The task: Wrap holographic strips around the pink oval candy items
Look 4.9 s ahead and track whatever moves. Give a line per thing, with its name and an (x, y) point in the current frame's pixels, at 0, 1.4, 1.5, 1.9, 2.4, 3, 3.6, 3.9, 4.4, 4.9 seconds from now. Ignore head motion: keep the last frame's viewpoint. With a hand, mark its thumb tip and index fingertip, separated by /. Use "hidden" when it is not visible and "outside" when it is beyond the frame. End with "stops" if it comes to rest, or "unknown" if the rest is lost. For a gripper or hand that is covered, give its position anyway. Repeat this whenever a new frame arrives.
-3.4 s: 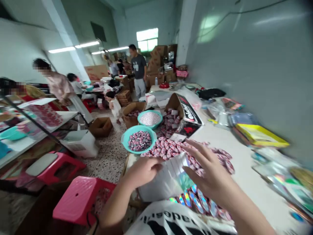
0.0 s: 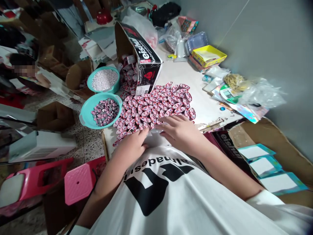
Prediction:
holographic sticker sheet: (156, 138) (152, 151) (151, 153) (158, 151) (164, 145) (172, 145) (168, 143) (165, 145) (167, 147) (147, 125)
left hand: (146, 143)/(151, 129) (131, 152)/(132, 150) (130, 153)/(131, 154) (148, 152)/(145, 142) (159, 138)/(161, 138) (167, 138)/(168, 139) (162, 137)/(165, 133) (159, 138)/(162, 133) (159, 141)/(164, 136) (152, 144)/(161, 143)
right hand: (162, 134)/(153, 128) (174, 143)/(168, 145) (176, 144)/(170, 145) (162, 148)/(159, 149) (173, 135)/(167, 132) (177, 135)/(173, 134) (176, 135)/(169, 133) (171, 138)/(164, 135) (175, 136)/(169, 132) (177, 151)/(173, 153)

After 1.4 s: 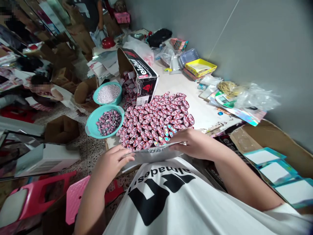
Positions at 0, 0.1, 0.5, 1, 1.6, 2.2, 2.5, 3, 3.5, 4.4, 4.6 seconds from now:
holographic sticker sheet: (152, 154) (151, 157) (157, 153) (162, 148) (169, 149) (165, 147) (162, 149) (163, 149) (145, 130) (146, 160) (145, 163)
left hand: (133, 156)/(134, 156) (132, 157)/(132, 159) (148, 155)/(145, 146) (158, 142)/(160, 143) (166, 143)/(167, 144) (160, 142)/(164, 138) (158, 142)/(161, 138) (158, 144)/(162, 140) (151, 147)/(159, 146) (150, 141)/(153, 137) (150, 144)/(153, 141)
right hand: (170, 146)/(166, 148) (172, 146)/(167, 148) (159, 150)/(158, 151) (171, 138)/(165, 136) (175, 139)/(171, 139) (173, 139)/(166, 138) (169, 142)/(162, 139) (171, 140)/(166, 135) (174, 153)/(169, 153) (160, 139)/(153, 136) (159, 141)/(155, 143)

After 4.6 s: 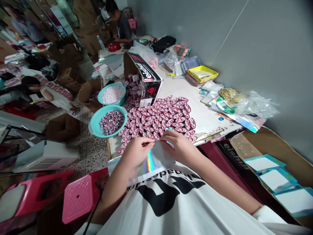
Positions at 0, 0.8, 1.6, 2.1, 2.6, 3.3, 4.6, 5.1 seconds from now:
holographic sticker sheet: (148, 162) (146, 160) (134, 145) (136, 145) (136, 145) (136, 145) (136, 145) (137, 142)
holographic strip: hidden (168, 151) (180, 147) (202, 144) (196, 140) (191, 140) (190, 141) hidden
left hand: (154, 143)/(157, 141) (150, 143)/(152, 141) (136, 134)/(137, 132) (187, 141)/(188, 136) (191, 141)/(191, 140) (187, 140)/(187, 142) (169, 140)/(168, 138) (138, 136)/(135, 131)
right hand: (163, 141)/(158, 142) (163, 154)/(162, 153) (178, 145)/(183, 148) (204, 144)/(204, 143) (202, 138)/(200, 137) (197, 138)/(194, 136) (204, 141)/(200, 140) (192, 151)/(188, 149)

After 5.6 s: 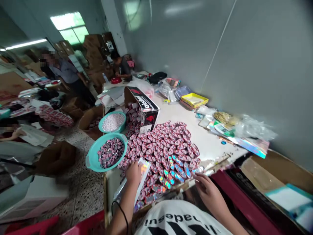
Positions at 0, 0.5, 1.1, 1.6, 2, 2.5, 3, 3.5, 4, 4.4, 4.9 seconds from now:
holographic sticker sheet: (136, 180) (167, 178) (160, 184) (156, 191) (156, 188) (154, 192) (154, 192) (146, 181) (140, 173) stops
holographic strip: hidden hidden hidden hidden hidden hidden hidden (165, 171) (198, 160) (198, 159) (197, 162)
left hand: (140, 164)/(139, 162) (162, 174)/(163, 179) (154, 173)/(156, 178) (158, 170)/(157, 177) (159, 169)/(160, 175) (158, 175)/(160, 176) (157, 173)/(160, 175) (147, 165)/(148, 165) (152, 154)/(152, 152) (194, 161)/(192, 158) (192, 164)/(193, 163)
right hand: (195, 180)/(191, 179) (168, 170)/(163, 172) (162, 171)/(156, 172) (162, 170)/(159, 169) (163, 169)/(161, 169) (164, 171)/(157, 168) (164, 169)/(159, 171) (169, 175)/(168, 178) (202, 159)/(202, 161) stops

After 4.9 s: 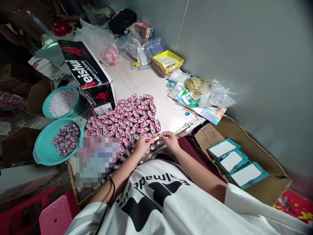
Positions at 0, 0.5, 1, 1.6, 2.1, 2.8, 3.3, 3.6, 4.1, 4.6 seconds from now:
holographic sticker sheet: (99, 160) (99, 160) (99, 160) (99, 160) (103, 158) (71, 186) (97, 190) (97, 189) (95, 175) (98, 163)
holographic strip: hidden hidden hidden hidden hidden hidden hidden hidden (112, 156) (145, 146)
left hand: (151, 141)/(153, 140) (152, 142)/(152, 142) (152, 142)/(149, 141) (142, 139)/(142, 133) (104, 149)/(104, 143) (101, 163)/(107, 158) (109, 163)/(112, 157) (109, 162)/(112, 157) (100, 155)/(103, 150) (100, 143)/(99, 138)
right hand: (159, 135)/(160, 137) (159, 136)/(158, 137) (159, 135)/(158, 135) (159, 134)/(158, 135) (150, 133)/(149, 131) (104, 161)/(101, 159) (112, 161)/(105, 162) (113, 160)/(106, 162) (114, 161)/(112, 161) (146, 142)/(150, 143)

